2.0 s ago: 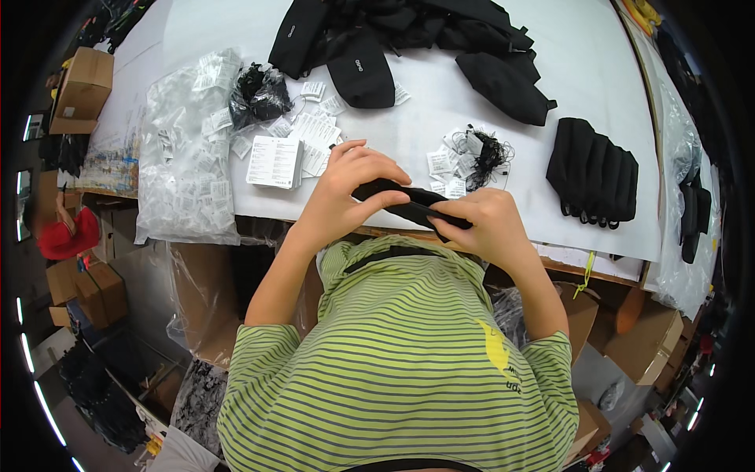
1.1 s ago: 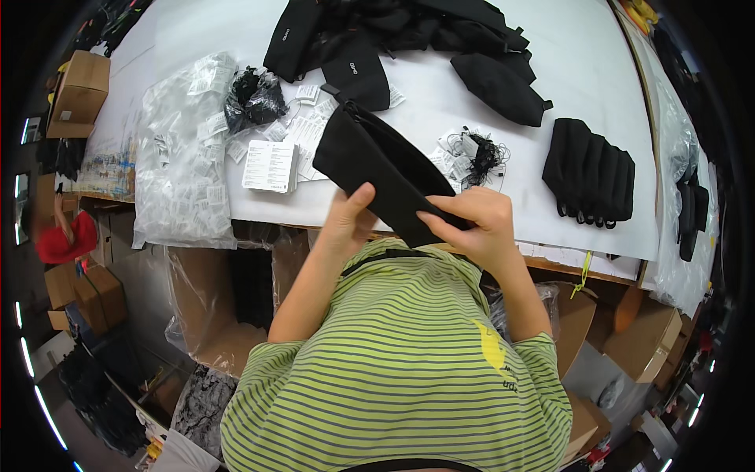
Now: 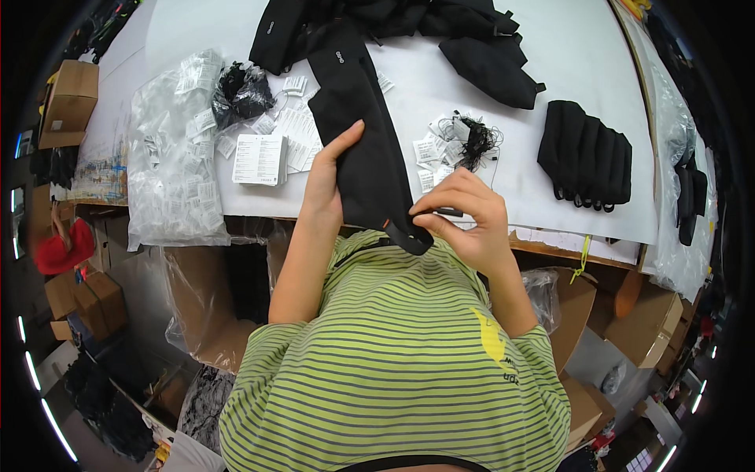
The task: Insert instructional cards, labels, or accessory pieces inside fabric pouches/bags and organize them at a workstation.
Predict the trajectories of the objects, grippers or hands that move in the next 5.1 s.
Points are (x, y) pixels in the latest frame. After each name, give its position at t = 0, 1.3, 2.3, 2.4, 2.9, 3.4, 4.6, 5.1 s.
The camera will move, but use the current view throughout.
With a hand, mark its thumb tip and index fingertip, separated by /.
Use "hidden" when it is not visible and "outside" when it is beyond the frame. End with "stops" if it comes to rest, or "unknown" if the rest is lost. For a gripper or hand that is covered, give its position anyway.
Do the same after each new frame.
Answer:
black zippered fabric pouch: (368, 159) (441, 195) (630, 180) (627, 177) (631, 182) stops
black and white hang tag cards: hidden hidden hidden hidden (256, 156) (257, 160) (256, 178) (265, 177)
thin black tag string: hidden hidden (465, 194) (465, 194) (465, 197) (540, 189) (606, 244) (634, 244)
left hand: (360, 126)/(375, 129) (380, 184)/(390, 161) (253, 158)/(222, 148) (252, 155)/(223, 150) (246, 149)/(238, 158) (242, 149)/(236, 149) (254, 150)/(253, 145) (263, 152)/(266, 149)
right hand: (419, 217)/(422, 207) (503, 210)/(500, 185) (628, 202)/(643, 193) (616, 189)/(625, 184) (477, 198)/(484, 194) (574, 178)/(576, 181) (620, 242)/(621, 231) (648, 257)/(648, 251)

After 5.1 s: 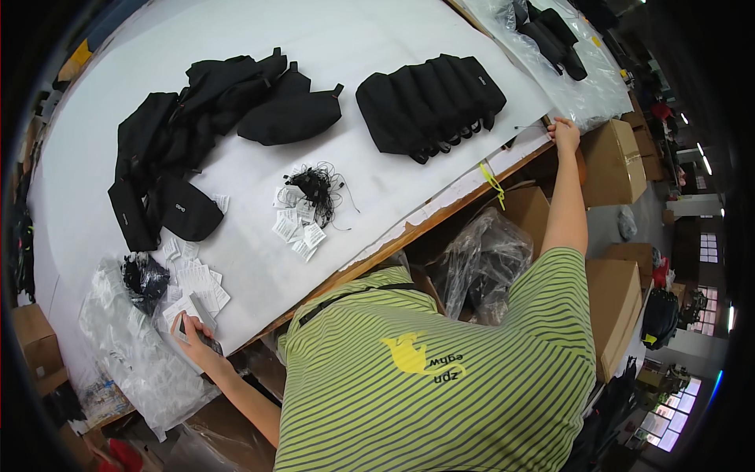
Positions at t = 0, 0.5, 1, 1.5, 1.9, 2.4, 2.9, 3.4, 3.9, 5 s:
black and white hang tag cards: (198, 333) (205, 335) (212, 330) (216, 324) (267, 293) (266, 292) (281, 295) (273, 283) (296, 301) (275, 237)
thin black tag string: hidden hidden hidden (347, 186) (289, 265) (279, 273) (281, 272) (283, 283) (289, 283) (279, 226)
left hand: (183, 317)/(184, 312) (188, 315)/(191, 310) (196, 314)/(194, 308) (205, 307)/(204, 299) (276, 284)/(268, 273) (274, 286)/(265, 275) (277, 288)/(266, 277) (279, 291)/(269, 282) (280, 289)/(285, 286) (229, 215)/(222, 220)
right hand: (556, 122)/(552, 118) (544, 123)/(547, 120) (415, 145)/(412, 137) (363, 207)/(362, 202) (296, 267)/(296, 261) (290, 277)/(290, 267) (288, 275)/(285, 265) (290, 276)/(287, 266) (298, 282)/(296, 274) (281, 237)/(284, 235)

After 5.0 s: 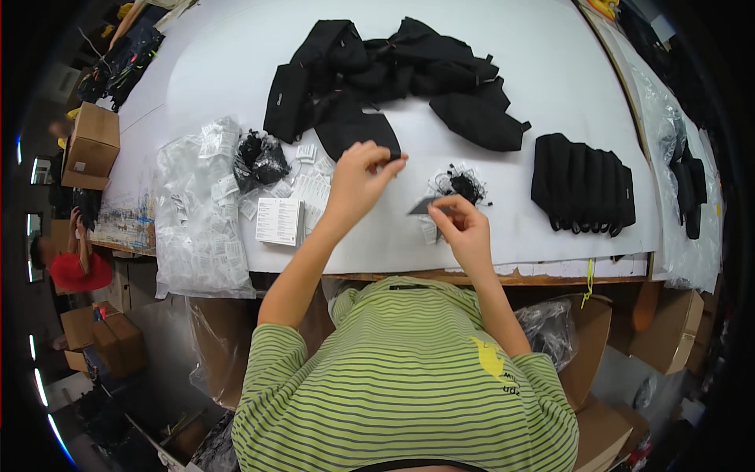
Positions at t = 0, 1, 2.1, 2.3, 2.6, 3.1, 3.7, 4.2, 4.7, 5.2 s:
black zippered fabric pouch: (372, 136) (387, 188) (388, 191) (388, 191) (388, 191) (388, 191) (388, 191) (397, 216) (389, 259) (389, 261)
black and white hang tag cards: (423, 209) (428, 238) (420, 215) (420, 217) (421, 217) (426, 216) (429, 212) hidden hidden hidden
thin black tag string: (433, 203) (394, 234) (415, 243) (413, 243) (415, 244) (417, 244) (419, 245) hidden hidden hidden
left hand: (398, 165)/(387, 164) (368, 230)/(366, 227) (410, 246)/(407, 250) (406, 245)/(404, 249) (407, 246)/(404, 250) (411, 246)/(406, 249) (421, 250)/(417, 255) (435, 279)/(437, 274) (370, 268)/(377, 264) (372, 275)/(386, 264)
right hand: (430, 212)/(431, 213) (414, 238)/(415, 232) (419, 243)/(416, 234) (419, 241)/(417, 232) (419, 242)/(417, 232) (422, 241)/(421, 227) (422, 246)/(421, 231) (415, 230)/(425, 225) (419, 260)/(422, 249) (419, 269)/(419, 261)

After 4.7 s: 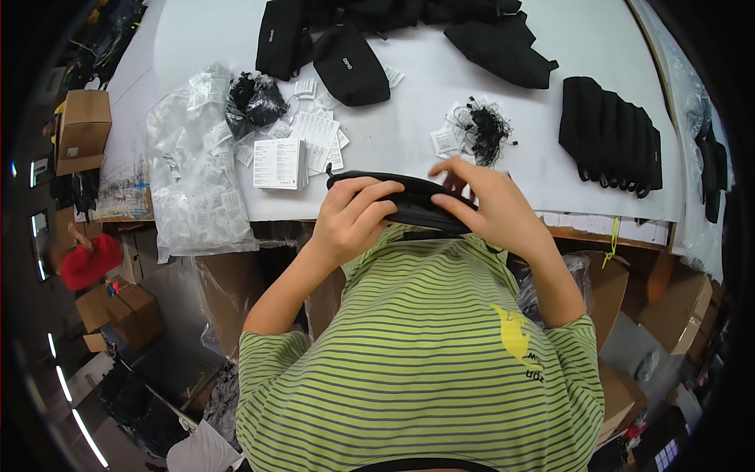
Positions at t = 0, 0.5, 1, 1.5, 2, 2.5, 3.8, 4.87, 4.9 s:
black zippered fabric pouch: (403, 201) (404, 204) (410, 242) (400, 228) (408, 239) (409, 225) (460, 161) (444, 179) (442, 178)
black and white hang tag cards: hidden hidden (484, 230) (533, 207) (481, 140) (473, 132) hidden hidden hidden
thin black tag string: hidden hidden hidden (482, 196) (482, 178) (487, 181) hidden hidden hidden
left hand: (382, 211)/(389, 206) (384, 219)/(400, 206) (383, 269)/(383, 251) (381, 243)/(387, 237) (392, 258)/(396, 250) (391, 244)/(385, 231) (435, 147)/(427, 116) (451, 164)/(449, 154) (449, 162)/(448, 153)
right hand: (439, 203)/(442, 189) (439, 213)/(439, 203) (471, 259)/(458, 220) (524, 230)/(525, 190) (488, 137)/(469, 153) (480, 127)/(488, 157) (489, 197)/(497, 187) (485, 125)/(492, 114) (483, 127)/(490, 119)

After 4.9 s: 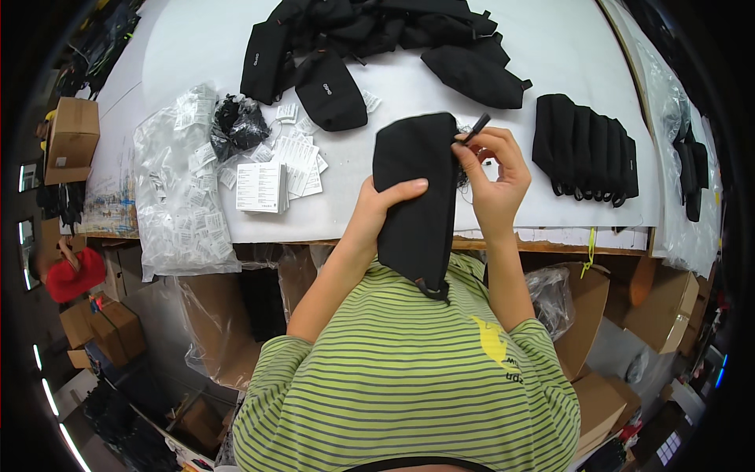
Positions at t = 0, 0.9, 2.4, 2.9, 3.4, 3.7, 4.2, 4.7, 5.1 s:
black zippered fabric pouch: (416, 198) (385, 160) (619, 123) (578, 127) stops
black and white hang tag cards: hidden hidden hidden (254, 183) (271, 191) (291, 181) (393, 190) (410, 211) (407, 243)
thin black tag string: hidden hidden hidden hidden (508, 179) (489, 168) (467, 192) (435, 196) (420, 216)
left hand: (422, 182)/(422, 174) (358, 149)/(373, 142) (250, 184)/(223, 177) (245, 186)/(235, 183) (263, 182)/(253, 174) (301, 180)/(288, 174) (407, 196)/(405, 173) (411, 214)/(421, 196) (410, 213)/(410, 216)
right hand: (455, 148)/(462, 139) (415, 230)/(398, 193) (605, 159)/(616, 151) (493, 164)/(497, 156) (538, 196)/(541, 194) (494, 170)/(498, 166) (467, 198)/(471, 194) (438, 200)/(444, 195) (423, 218)/(425, 213)

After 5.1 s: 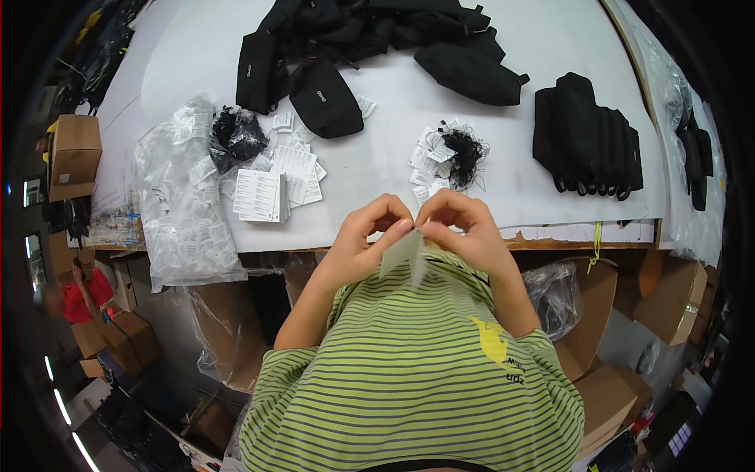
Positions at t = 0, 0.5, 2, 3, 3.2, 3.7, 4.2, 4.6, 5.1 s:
black zippered fabric pouch: (326, 99) (324, 104) (381, 172) (385, 176) (384, 176) (390, 179) (414, 192) (405, 210) (396, 250)
black and white hang tag cards: (405, 254) (418, 224) (406, 237) (411, 250) (413, 251) (446, 253) (473, 254) (449, 259) (456, 244)
thin black tag string: (416, 227) (429, 211) (418, 209) (424, 228) (424, 228) hidden hidden hidden (447, 232)
left hand: (406, 224)/(407, 226) (322, 58)/(304, 51) (398, 212)/(402, 212) (419, 227)/(409, 219) (422, 232)/(412, 225) (458, 273)/(450, 265) (402, 220)/(405, 202) (396, 230)/(402, 221) (373, 271)/(369, 257)
right hand: (419, 229)/(422, 223) (429, 218)/(434, 220) (452, 191)/(456, 191) (426, 218)/(435, 223) (422, 226)/(430, 229) (382, 227)/(385, 179) (439, 195)/(426, 180) (434, 210)/(420, 197) (450, 265)/(438, 229)

